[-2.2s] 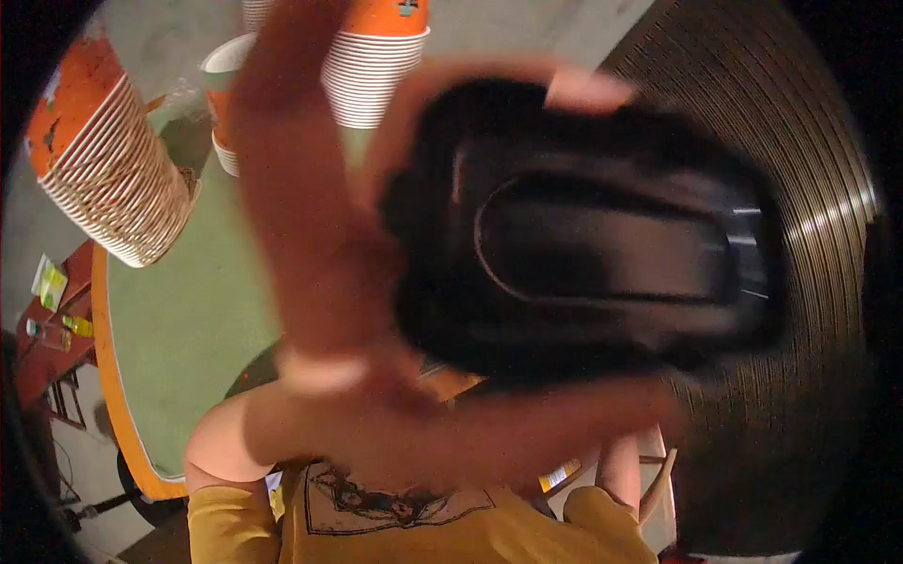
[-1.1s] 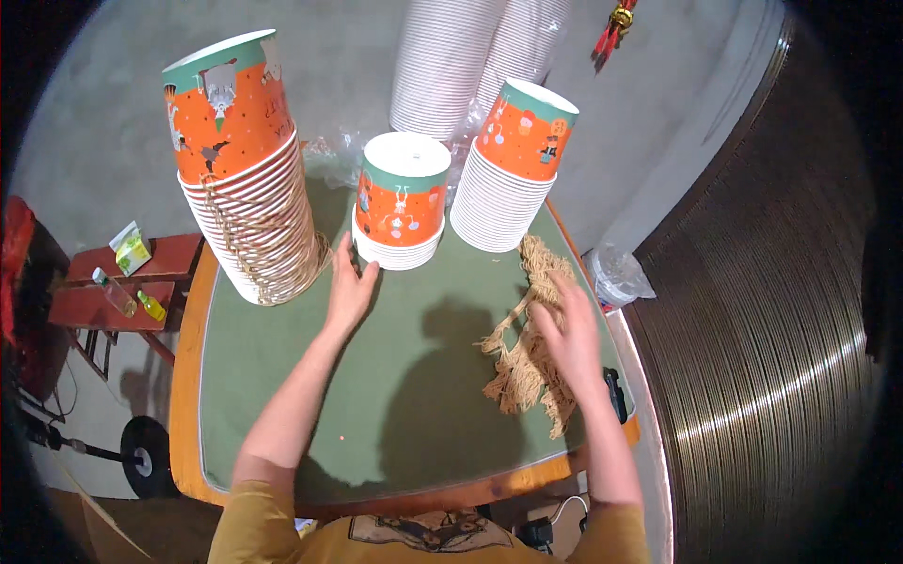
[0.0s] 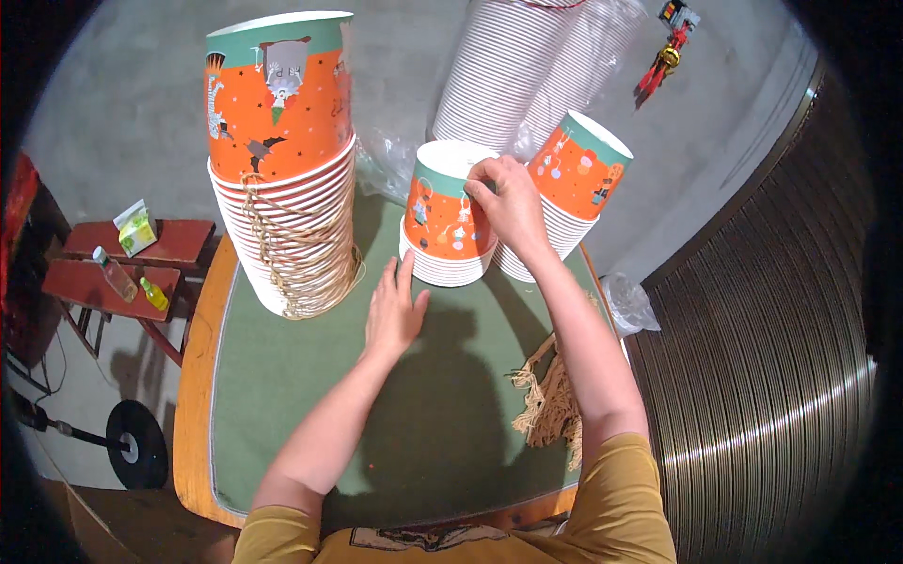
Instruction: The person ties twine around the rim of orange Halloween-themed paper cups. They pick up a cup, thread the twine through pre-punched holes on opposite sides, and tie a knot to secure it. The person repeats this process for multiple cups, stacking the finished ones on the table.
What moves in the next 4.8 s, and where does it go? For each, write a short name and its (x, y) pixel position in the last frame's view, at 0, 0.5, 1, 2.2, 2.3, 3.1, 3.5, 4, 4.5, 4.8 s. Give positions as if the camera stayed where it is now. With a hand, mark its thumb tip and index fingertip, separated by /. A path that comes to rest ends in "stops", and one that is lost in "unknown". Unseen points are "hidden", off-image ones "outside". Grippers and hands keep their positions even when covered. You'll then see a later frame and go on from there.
orange Halloween paper cup: hidden hidden hidden (429, 340) (413, 347) (406, 363) stops
strand of twine: hidden hidden hidden hidden hidden (525, 379) (469, 425) (448, 435) (467, 446) (465, 447)
few nested orange paper cups: (451, 199) (440, 201) (447, 192) (474, 186) stops
short stack of orange paper cups: (446, 268) (426, 270) (427, 270) (443, 259) stops
left hand: (421, 294)/(401, 251) (393, 247)/(370, 243) (392, 247)/(374, 238) (424, 367)/(428, 348) (415, 376)/(422, 357) (395, 439)/(417, 423) (421, 482)/(428, 472) (361, 492)/(365, 498) (361, 449)/(374, 477) (373, 468)/(369, 496)
right hand: (471, 185)/(479, 181) (472, 190)/(480, 187) (483, 173)/(486, 171) (561, 379)/(560, 375) (555, 379)/(555, 376) (526, 385)/(531, 387) (423, 476)/(422, 476) (395, 486)/(397, 475) (402, 486)/(402, 477) (394, 492)/(395, 480)

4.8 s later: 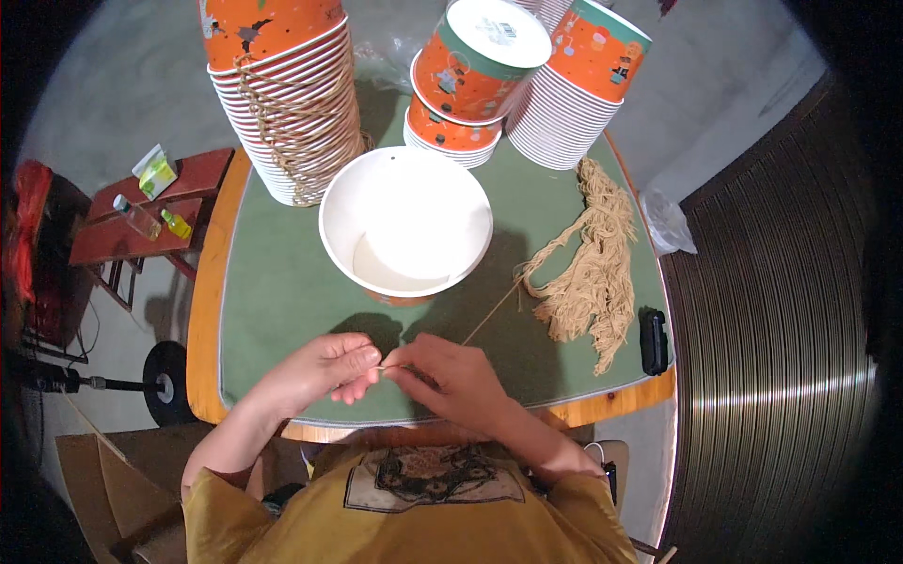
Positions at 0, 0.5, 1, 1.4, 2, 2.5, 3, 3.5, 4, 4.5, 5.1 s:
orange Halloween paper cup: (405, 226) (407, 223) (405, 217) (405, 218) (399, 218) (404, 218) (388, 298) (402, 274) (418, 269) (421, 254) (356, 254)
strand of twine: (477, 327) (503, 304) (513, 292) (514, 293) (512, 292) (524, 277) (517, 330) (522, 330) (522, 328) (522, 289) (482, 275)
left hand: (375, 348)/(372, 382) (392, 304)/(406, 266) (407, 296)/(442, 263) (407, 294)/(443, 261) (432, 273)/(422, 272) (438, 259)/(431, 245) (420, 386)/(416, 380) (443, 349)/(450, 327) (451, 351)/(459, 332) (446, 331)/(458, 302) (417, 311)/(414, 300)
right hand: (396, 376)/(399, 362) (436, 322)/(444, 316) (442, 296)/(455, 295) (442, 296)/(454, 293) (434, 288)/(445, 284) (436, 271)/(442, 270) (456, 366)/(438, 366) (457, 344)/(442, 345) (466, 342)/(454, 342) (461, 311)/(451, 308) (402, 270)/(392, 277)

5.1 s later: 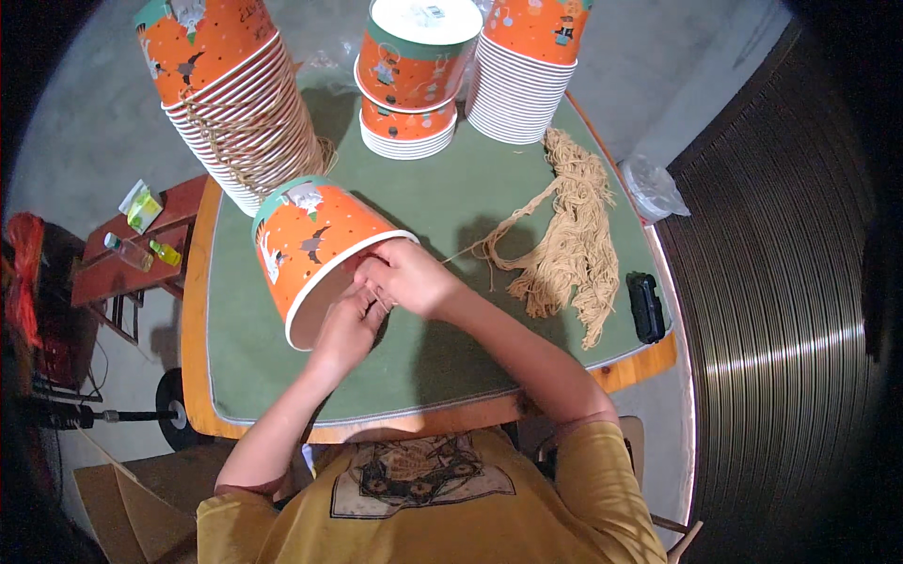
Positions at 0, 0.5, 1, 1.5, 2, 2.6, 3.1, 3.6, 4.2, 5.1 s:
strand of twine: (449, 259) (459, 264) (456, 279) (460, 283) (461, 281) (463, 282) (461, 284) stops
left hand: (388, 303)/(385, 293) (389, 296)/(387, 296) (385, 294)/(384, 304) (377, 300)/(377, 291) (375, 291)/(369, 280) (376, 296)/(371, 296) (372, 286)/(374, 294) (371, 285)/(374, 293) (360, 270)/(368, 281) (384, 294)/(389, 282)
right hand: (365, 264)/(358, 273) (403, 290)/(400, 282) (397, 315)/(399, 306) (394, 304)/(389, 290) (388, 301)/(384, 282) (386, 303)/(394, 293) (384, 306)/(395, 298) (387, 304)/(392, 298) (393, 322)/(395, 313) (399, 320)/(408, 315)

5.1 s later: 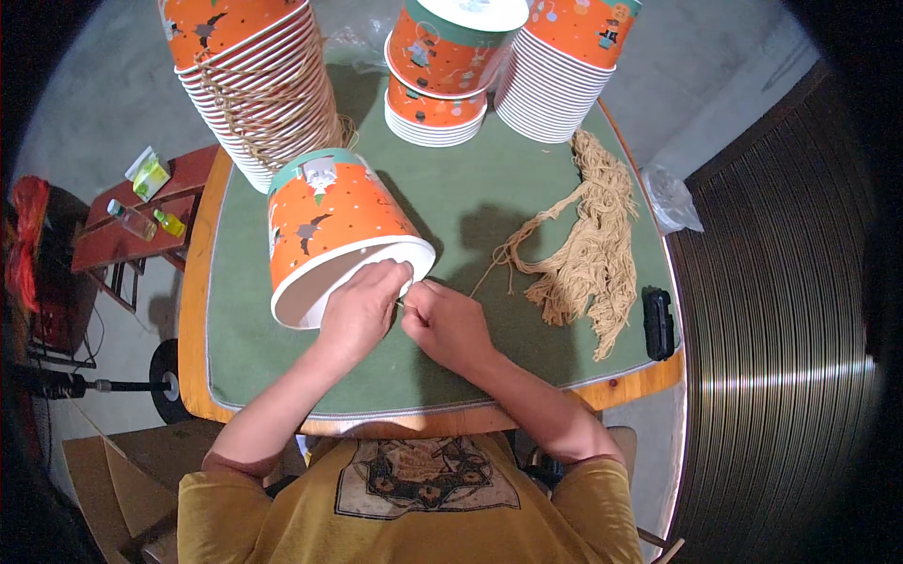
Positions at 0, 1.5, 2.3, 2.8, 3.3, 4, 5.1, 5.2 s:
orange Halloween paper cup: (341, 233) (350, 229) stops
strand of twine: (476, 288) (476, 286) (432, 322) (488, 335) (485, 328) (488, 323) (494, 318) (494, 317)
left hand: (397, 286)/(404, 275) (395, 297)/(390, 292) (390, 298)/(382, 293) (386, 289)/(378, 292) (385, 287)/(377, 288) (375, 312)/(385, 286) (375, 303)/(373, 292) (379, 307)/(375, 295)
right hand: (410, 314)/(420, 310) (408, 311)/(412, 307) (445, 335)/(450, 318) (399, 310)/(406, 296) (396, 300)/(407, 295) (394, 294)/(403, 294) (395, 293)/(393, 297) (395, 292)/(393, 298)

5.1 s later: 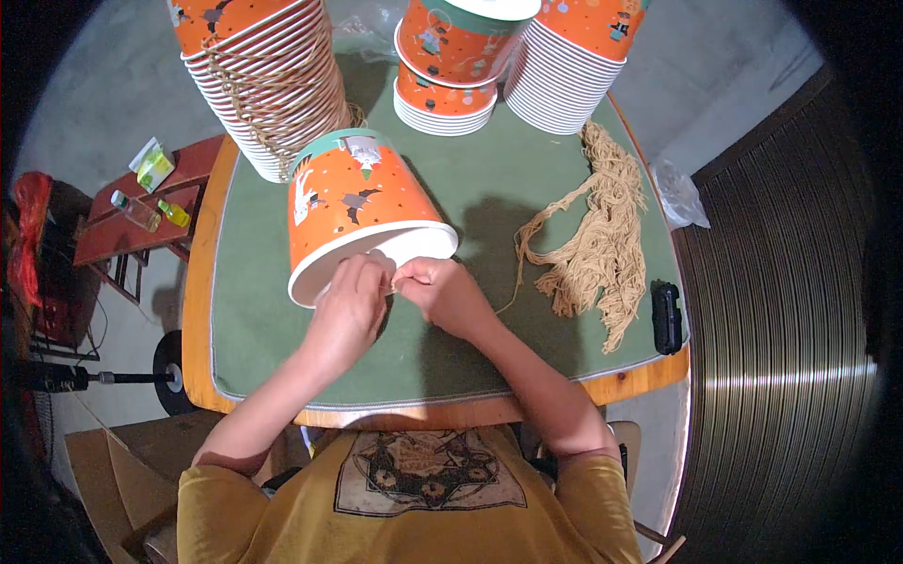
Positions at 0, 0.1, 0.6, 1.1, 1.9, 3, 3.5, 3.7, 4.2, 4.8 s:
orange Halloween paper cup: (364, 216) (363, 216) (365, 215) (364, 216) (350, 217) (337, 223) (348, 219) (334, 214) (357, 213) (359, 210)
strand of twine: (502, 309) (502, 308) (500, 310) (498, 309) (495, 313) (491, 313) (494, 311) (505, 302) (400, 273) (448, 265)
left hand: (382, 293)/(380, 282) (386, 297)/(383, 285) (383, 296)/(380, 284) (376, 300)/(375, 283) (376, 292)/(372, 284) (383, 288)/(376, 283) (388, 299)/(389, 279) (374, 297)/(382, 269) (375, 292)/(360, 279) (378, 293)/(365, 273)
right hand: (403, 283)/(401, 287) (403, 282)/(400, 289) (400, 283)/(399, 288) (399, 281)/(399, 289) (404, 298)/(413, 289) (401, 310)/(412, 303) (402, 310)/(413, 303) (407, 296)/(413, 292) (421, 273)/(425, 256) (402, 281)/(412, 268)

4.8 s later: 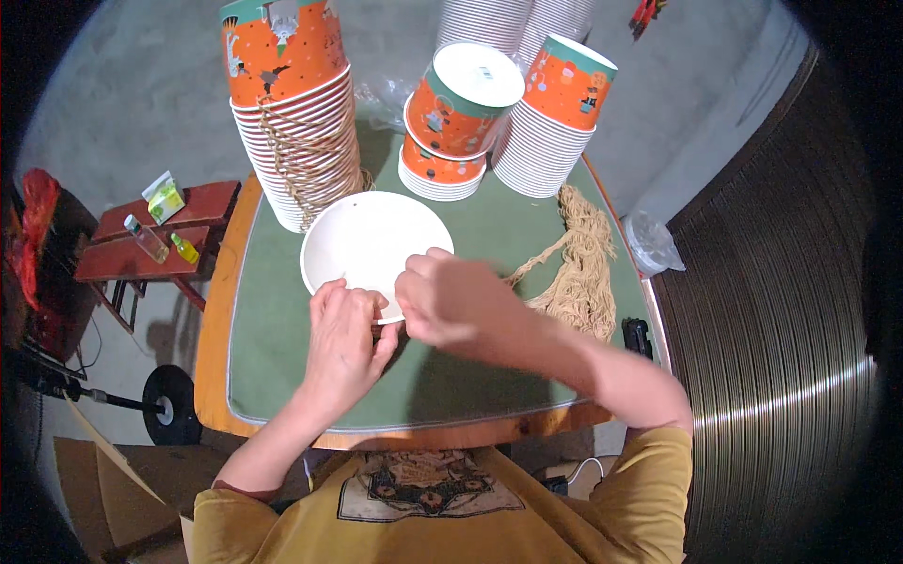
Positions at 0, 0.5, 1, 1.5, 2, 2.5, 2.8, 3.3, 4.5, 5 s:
orange Halloween paper cup: (377, 259) (378, 255) (378, 251) (366, 254) (364, 264) (385, 276) (385, 276) (385, 276) (378, 272) (357, 263)
strand of twine: (448, 305) (473, 302) (440, 333) (469, 315) (453, 233) (437, 249) (449, 247) (443, 263) (428, 259) (404, 233)
left hand: (389, 328)/(382, 309) (396, 328)/(399, 306) (393, 318)/(401, 299) (316, 294)/(314, 296) (314, 199)/(341, 207) (371, 263)/(376, 243) (451, 309)/(450, 303) (416, 308)/(405, 305) (402, 340)/(407, 313) (374, 320)/(391, 281)
right hand: (413, 316)/(420, 306) (408, 324)/(420, 318) (410, 360)/(410, 354) (538, 330)/(519, 343) (521, 242)/(490, 259) (485, 245)/(457, 273) (487, 239)/(461, 262) (480, 280)/(465, 284) (445, 329)/(451, 321) (420, 313)/(425, 306)

